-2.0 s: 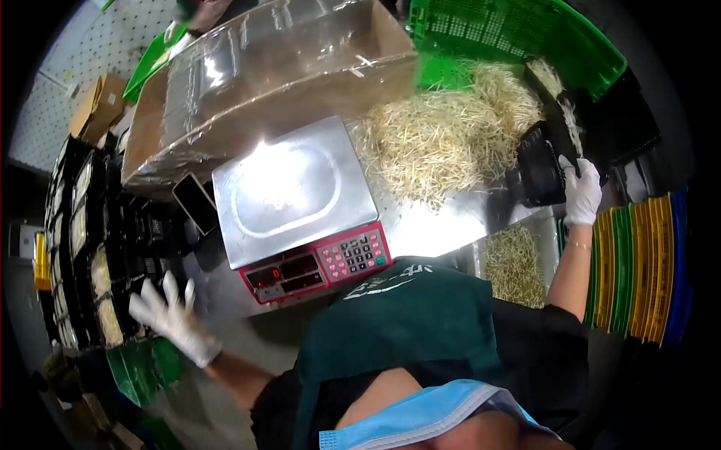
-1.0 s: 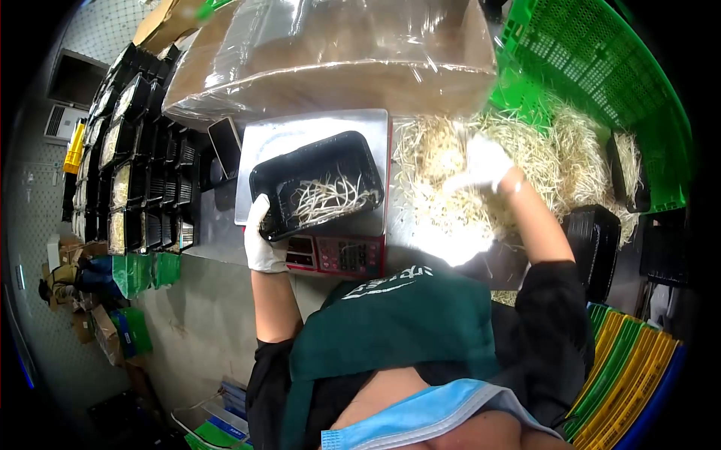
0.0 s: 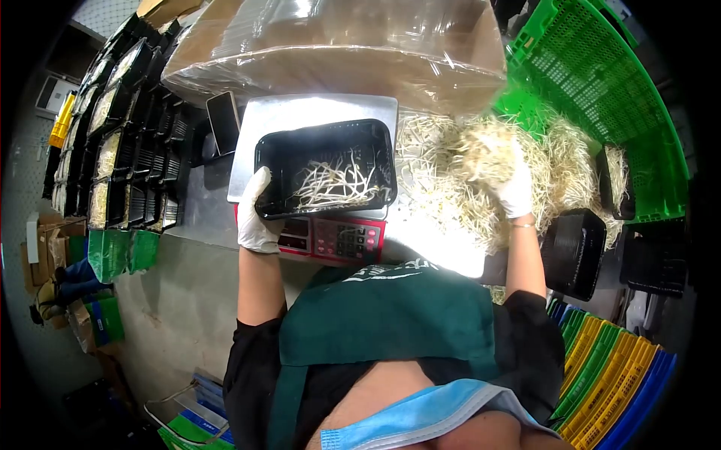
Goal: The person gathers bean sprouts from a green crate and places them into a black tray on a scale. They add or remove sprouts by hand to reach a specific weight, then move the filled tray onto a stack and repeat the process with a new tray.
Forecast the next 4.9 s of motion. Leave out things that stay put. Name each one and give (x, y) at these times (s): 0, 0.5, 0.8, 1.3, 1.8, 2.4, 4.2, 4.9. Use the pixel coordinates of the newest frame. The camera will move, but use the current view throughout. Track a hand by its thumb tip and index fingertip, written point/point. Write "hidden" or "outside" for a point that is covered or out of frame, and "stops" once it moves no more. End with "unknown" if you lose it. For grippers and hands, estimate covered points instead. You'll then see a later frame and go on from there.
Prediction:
black plastic tray: (326, 169) (420, 161) (379, 162) (376, 167) (370, 169) (359, 173) (317, 189) (357, 175)
bunch of bean sprouts: (487, 154) (436, 147) (360, 162) (397, 164) (404, 166) (357, 176) (334, 181) (378, 175)
left hand: (264, 169)/(277, 154) (388, 138)/(376, 117) (329, 141)/(323, 130) (403, 196)/(375, 125) (390, 199)/(368, 135) (315, 163)/(335, 115) (323, 160)/(301, 119) (378, 187)/(353, 129)
right hand: (479, 172)/(503, 133) (476, 160)/(471, 119) (369, 157)/(357, 142) (431, 187)/(411, 128) (448, 163)/(431, 119) (496, 171)/(502, 114) (363, 208)/(357, 145) (441, 171)/(427, 156)

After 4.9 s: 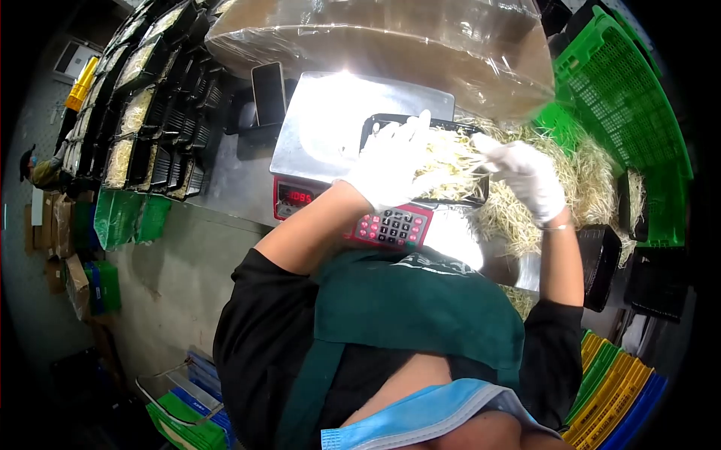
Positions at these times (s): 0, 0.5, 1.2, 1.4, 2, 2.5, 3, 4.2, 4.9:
black plastic tray: (426, 160) (416, 159) (380, 181) (340, 182) (405, 152) (409, 143) (381, 163) (415, 154) (409, 147)
clear plastic lid: hidden hidden hidden hidden hidden hidden (400, 137) (415, 151) (409, 145)
bunch of bean sprouts: (445, 163) (412, 160) (402, 190) (358, 180) (405, 153) (431, 148) (382, 166) (413, 155) (406, 148)
left hand: (440, 176)/(421, 116) (325, 135)/(333, 117) (407, 213)/(401, 147) (365, 216)/(353, 147) (405, 197)/(377, 90) (432, 184)/(426, 108) (324, 104)/(349, 67) (375, 113)/(370, 108) (353, 204)/(363, 205)
right hand: (495, 169)/(485, 153) (461, 172)/(455, 140) (409, 157)/(425, 144) (383, 113)/(391, 109) (495, 151)/(505, 110) (526, 94)/(529, 63) (430, 200)/(413, 132) (461, 124)/(456, 126) (487, 168)/(487, 168)

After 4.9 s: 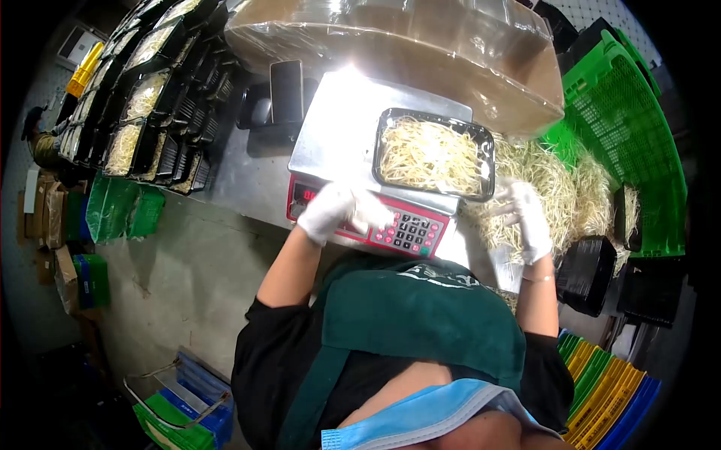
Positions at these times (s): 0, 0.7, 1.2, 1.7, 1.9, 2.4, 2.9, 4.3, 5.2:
black plastic tray: (434, 155) (423, 150) (143, 123) hidden hidden hidden hidden hidden hidden
black plastic tray: (626, 217) (626, 217) (626, 217) (626, 217) (626, 217) (630, 216) (541, 177) (410, 133) (410, 133)
clear plastic lid: (434, 153) (422, 147) (141, 120) hidden hidden hidden hidden hidden hidden
bunch of bean sprouts: (430, 155) (404, 156) (140, 121) hidden hidden hidden hidden hidden hidden
bunch of bean sprouts: hidden hidden hidden hidden (523, 199) (523, 199) hidden (512, 212) (508, 192)
left hand: (376, 207)/(384, 209) (444, 183)/(453, 194) (130, 146)/(143, 142) (203, 98)/(164, 97) (384, 130)/(354, 76) (506, 238)/(528, 197) (517, 179)/(500, 144) (504, 223)/(526, 181) (505, 184)/(507, 148)
right hand: (505, 180)/(502, 179) (387, 112)/(405, 82) (567, 223)/(576, 209) (589, 266)/(586, 272) (595, 271)/(594, 281) (618, 225)/(626, 230) (545, 229)/(547, 212) (528, 242)/(546, 192) (550, 207)/(558, 186)

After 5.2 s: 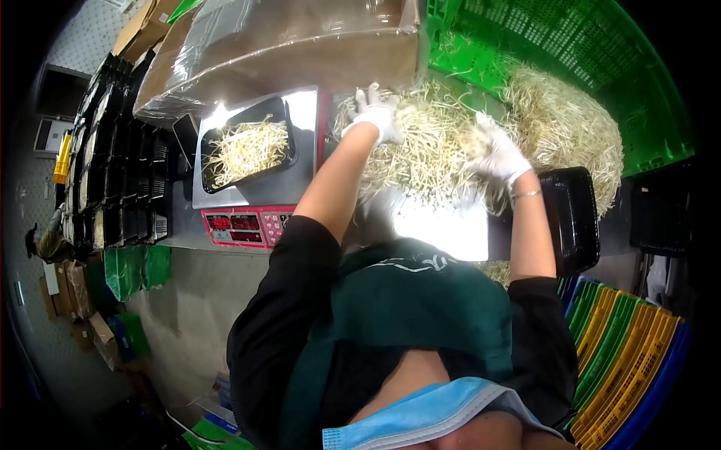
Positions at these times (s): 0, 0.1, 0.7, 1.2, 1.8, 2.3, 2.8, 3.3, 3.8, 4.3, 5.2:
black plastic tray: (248, 145) (248, 145) (248, 145) (248, 145) (248, 145) (248, 145) (248, 145) (248, 145) (281, 149) (302, 150) (271, 162)
bunch of bean sprouts: (430, 146) (428, 144) (408, 144) (420, 158) (425, 169) (438, 163) (407, 167) (415, 156) (439, 142) (275, 157) (302, 153)
left hand: (403, 140)/(397, 100) (399, 142)/(389, 97) (382, 156)/(372, 128) (394, 218)/(408, 182) (403, 187)/(398, 132) (386, 183)/(398, 150) (385, 195)/(372, 142) (201, 173)/(178, 154) (246, 156)/(251, 137) (261, 156)/(254, 133) (291, 188)/(275, 133)
right hand: (467, 146)/(476, 117) (462, 156)/(472, 110) (423, 159)/(433, 97) (433, 167)/(429, 115) (429, 195)/(436, 129) (460, 162)/(457, 124) (390, 201)/(410, 134) (411, 184)/(431, 119) (417, 174)/(441, 116) (277, 176)/(252, 119) (363, 138)/(348, 118)

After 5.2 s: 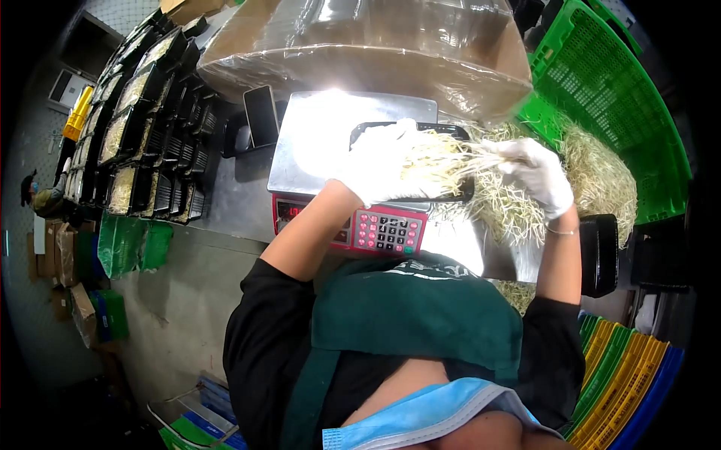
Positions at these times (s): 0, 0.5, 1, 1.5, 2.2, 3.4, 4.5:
black plastic tray: (411, 162) (406, 163) (408, 162) (406, 164) (399, 159) (391, 144) (404, 164)
clear plastic lid: hidden hidden hidden hidden hidden (451, 9) (405, 161)
bunch of bean sprouts: (434, 162) (405, 163) (412, 159) (423, 164) hidden (405, 142) (402, 165)
left hand: (433, 193)/(417, 136) (316, 119)/(318, 98) (429, 177)/(409, 129) (407, 174)/(394, 120) (413, 180)/(412, 140) (423, 190)/(383, 93) (356, 118)/(349, 106)
right hand: (499, 166)/(491, 146) (481, 187)/(484, 143) (414, 184)/(410, 137) (499, 170)/(493, 153) (387, 160)/(398, 145) (508, 7)/outside (445, 125)/(440, 128)

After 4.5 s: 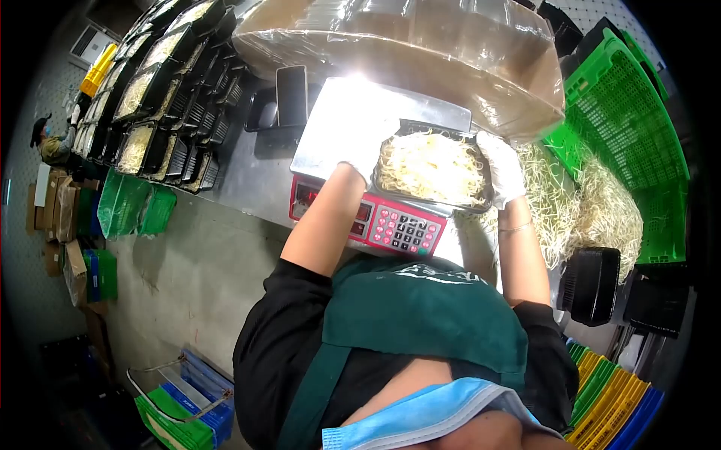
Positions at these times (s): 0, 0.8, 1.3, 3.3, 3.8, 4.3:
black plastic tray: (434, 166) (433, 168) (432, 165) (116, 144) (126, 149) (126, 149)
clear plastic lid: (434, 164) (433, 168) (432, 163) (114, 139) (125, 148) (125, 148)
bunch of bean sprouts: (431, 168) (431, 168) (430, 165) (114, 141) (125, 149) (125, 149)
left hand: (394, 113)/(388, 100) (397, 112)/(389, 99) (381, 170)/(398, 183) (201, 254)/(215, 263) (165, 212)/(183, 209) (180, 192)/(191, 186)
right hand: (478, 136)/(473, 138) (478, 140)/(474, 137) (475, 195)/(464, 204) (127, 153)/(129, 149) (224, 87)/(226, 93) (262, 69)/(262, 80)

